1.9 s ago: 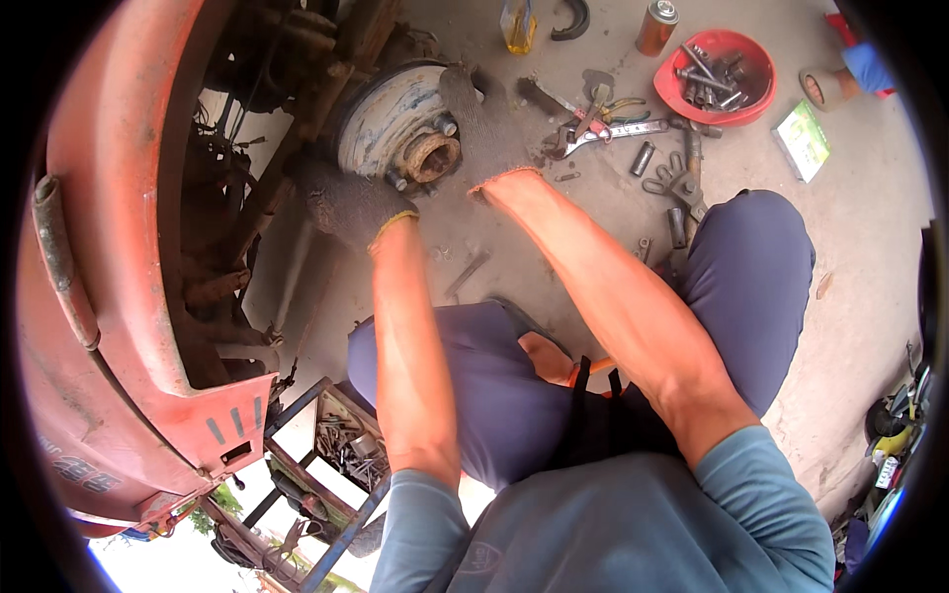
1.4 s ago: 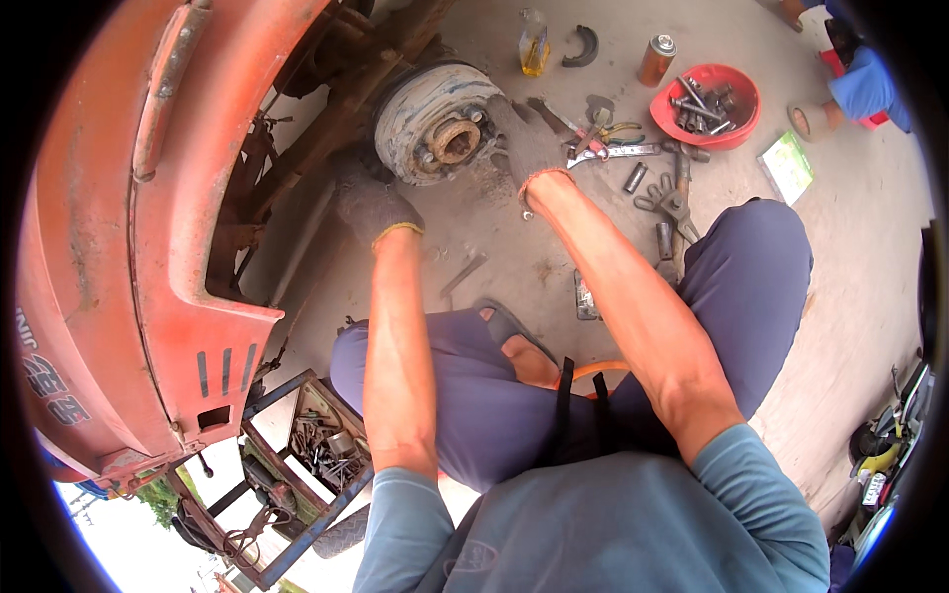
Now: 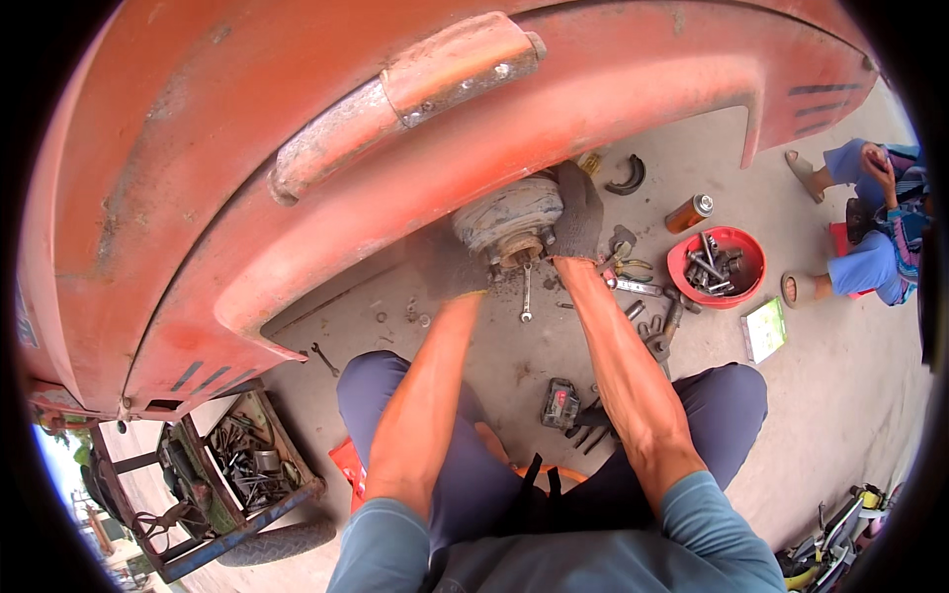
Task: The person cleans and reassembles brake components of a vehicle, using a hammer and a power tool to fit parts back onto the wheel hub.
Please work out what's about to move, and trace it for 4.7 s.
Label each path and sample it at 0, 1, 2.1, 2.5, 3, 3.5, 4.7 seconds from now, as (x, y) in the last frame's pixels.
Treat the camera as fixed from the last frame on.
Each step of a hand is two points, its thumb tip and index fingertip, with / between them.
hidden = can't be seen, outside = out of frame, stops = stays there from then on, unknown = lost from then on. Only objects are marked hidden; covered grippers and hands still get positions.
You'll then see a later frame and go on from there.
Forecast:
left hand: (465, 221)/(448, 195) (444, 193)/(437, 175) (515, 345)/(498, 355) (510, 311)/(505, 324) (470, 248)/(471, 252) (485, 251)/(484, 250) (468, 286)/(466, 265)
right hand: (555, 186)/(557, 166) (527, 160)/(528, 151) (547, 346)/(535, 326) (549, 330)/(541, 310) (537, 215)/(519, 236) (541, 220)/(525, 244) (664, 342)/(672, 339)

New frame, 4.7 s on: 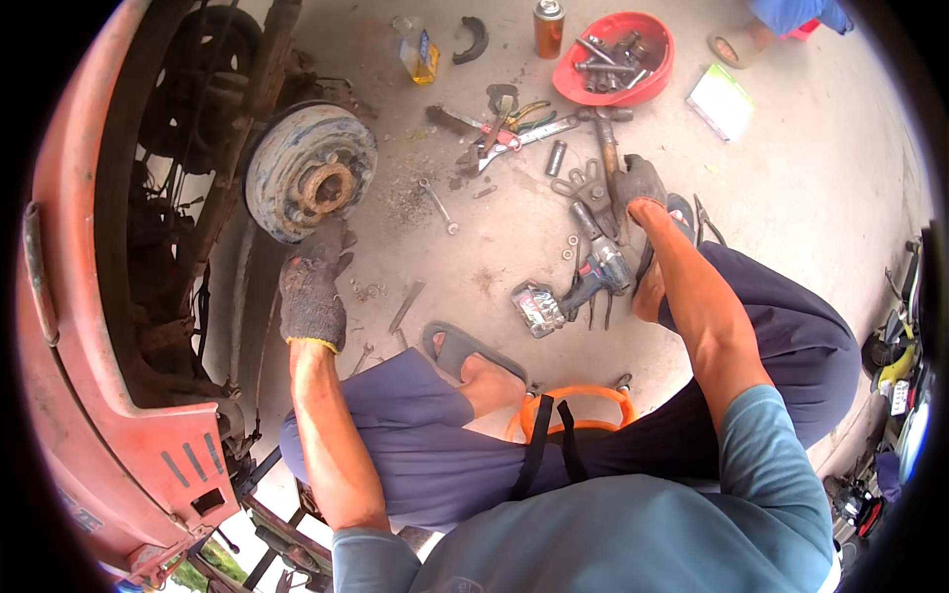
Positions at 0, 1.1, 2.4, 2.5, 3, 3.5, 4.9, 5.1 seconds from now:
wooden-handled ball-peen hammer: (609, 156) (461, 195) (457, 193) (489, 178) (569, 204) (590, 220) stops
left hand: (337, 250)/(332, 231) (307, 248)/(315, 237) (347, 245)/(351, 250) (348, 247)/(352, 254) (392, 288)/(389, 257) (384, 272)/(402, 257) (307, 290)/(303, 243) (311, 280)/(296, 242)
right hand: (613, 172)/(623, 165) (440, 203)/(444, 211) (432, 227)/(444, 220) (469, 206)/(479, 195) (578, 207)/(575, 194) (422, 270)/(409, 242) (339, 196)/(345, 184) (337, 200)/(346, 190)

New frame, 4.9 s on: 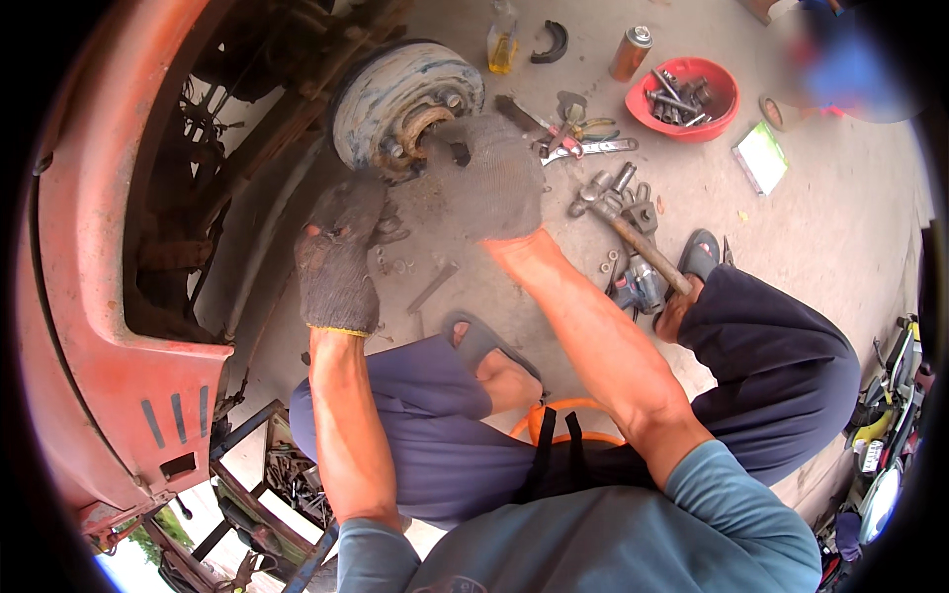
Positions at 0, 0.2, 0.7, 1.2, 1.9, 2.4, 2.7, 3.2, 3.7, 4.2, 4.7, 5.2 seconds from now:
grey brake drum with rusty hub: (405, 108) (405, 108) (405, 108) (405, 108) (391, 111) (391, 108) (373, 117) (389, 111) (378, 114) (396, 107) (391, 107) (383, 114)
wooden-handled ball-peen hammer: (629, 234) (629, 234) (629, 234) (629, 234) (629, 234) (629, 234) (630, 241) (631, 238) (601, 213) (573, 179) (569, 173) (570, 165)
left hand: (359, 240)/(370, 187) (369, 230)/(362, 184) (371, 212)/(371, 180) (408, 210)/(401, 180) (345, 168)/(327, 152) (335, 181)/(328, 173) (313, 189)/(304, 180) (343, 177)/(338, 175) (331, 185)/(320, 183) (337, 153)/(342, 160) (337, 185)/(331, 161) (335, 186)/(339, 157)
right hand: (438, 144)/(445, 133) (433, 147)/(442, 141) (473, 151)/(457, 147) (462, 182)/(455, 175) (450, 155)/(458, 140) (542, 226)/(542, 217) (591, 221)/(596, 201) (621, 207)/(624, 211) (592, 186)/(581, 190) (551, 129)/(540, 157) (539, 128)/(534, 142) (530, 131)/(529, 136)

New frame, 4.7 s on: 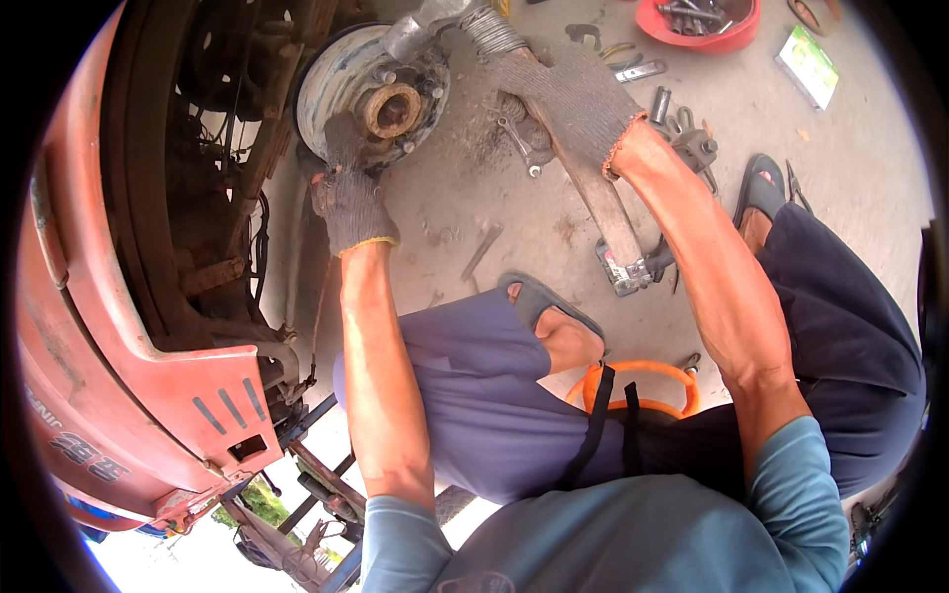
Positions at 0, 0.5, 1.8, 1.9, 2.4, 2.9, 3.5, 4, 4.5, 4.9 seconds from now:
wooden-handled ball-peen hammer: (546, 116) (527, 112) (491, 118) (472, 106) (486, 104) (587, 261) stops
left hand: (343, 184)/(335, 163) (341, 185)/(338, 157) (354, 143)/(348, 171) (352, 139)/(341, 166) (362, 130)/(349, 158) (350, 143)/(340, 164) (347, 147)/(350, 166) (351, 164)/(339, 180) (355, 151)/(349, 173) (352, 144)/(347, 169)
right hand: (495, 78)/(506, 92) (473, 86)/(491, 89) (484, 109)/(514, 75) (466, 103)/(495, 71) (479, 99)/(508, 78) (559, 237)/(571, 246) (598, 214)/(609, 213) (578, 168)/(588, 165) (583, 167)/(591, 165) (547, 146)/(553, 145)

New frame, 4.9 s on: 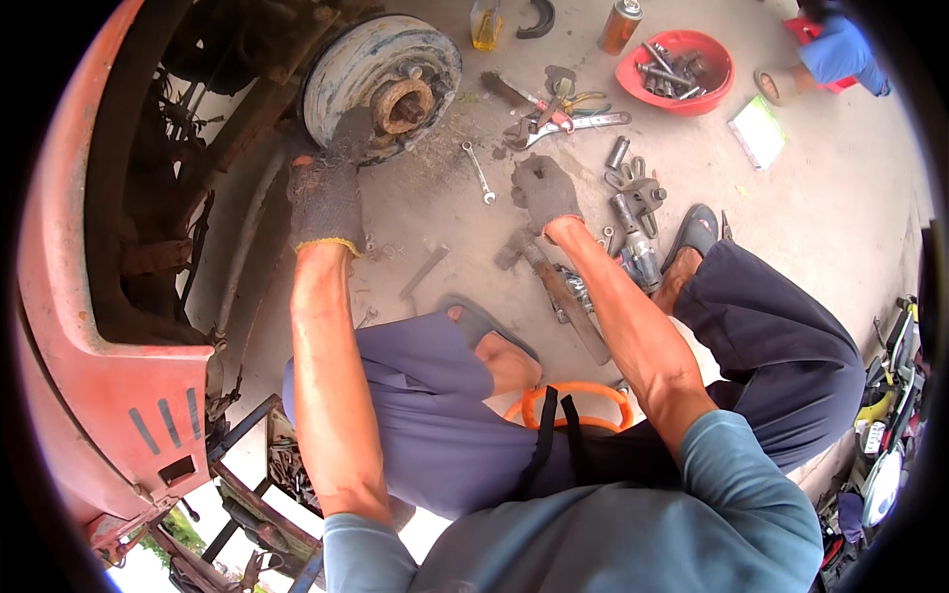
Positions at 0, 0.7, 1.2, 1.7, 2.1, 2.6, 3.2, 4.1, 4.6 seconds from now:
left hand: (349, 127)/(326, 155) (439, 231)/(430, 215) (379, 189)/(402, 203) (342, 190)/(374, 194) (348, 197)/(370, 199) (379, 251)/(378, 200) (372, 226)/(373, 226) (543, 210)/(532, 198) (573, 178)/(565, 183)
right hand: (519, 172)/(522, 172) (449, 229)/(447, 196) (459, 195)/(464, 172) (440, 119)/(446, 107) (419, 113)/(432, 112) (414, 115)/(422, 105) (561, 219)/(569, 204) (579, 261)/(582, 256) (607, 223)/(613, 212)

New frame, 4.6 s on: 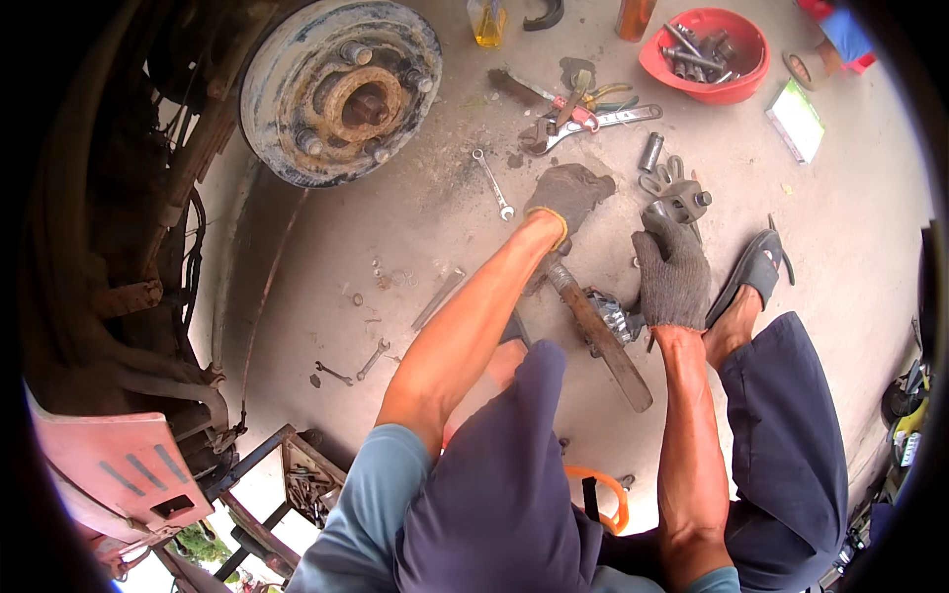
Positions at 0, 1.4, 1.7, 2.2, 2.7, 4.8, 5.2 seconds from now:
wooden-handled ball-peen hammer: (584, 314) (584, 302) (613, 231) (523, 175) (546, 146) (605, 298) (605, 298)
small metal shaft key: hidden (352, 231) (362, 226) (361, 224) (386, 219) hidden (451, 201)
left hand: (602, 187)/(593, 193) (318, 218)/(325, 187) (336, 217)/(340, 191) (347, 208)/(337, 179) (387, 219)/(363, 198) (426, 213)/(460, 199) (393, 217)/(430, 215)
right hand: (645, 241)/(652, 227) (585, 322)/(603, 299) (609, 268)/(603, 226) (500, 232)/(520, 146) (533, 177)/(519, 126) (468, 271)/(465, 245) (463, 226)/(462, 198)

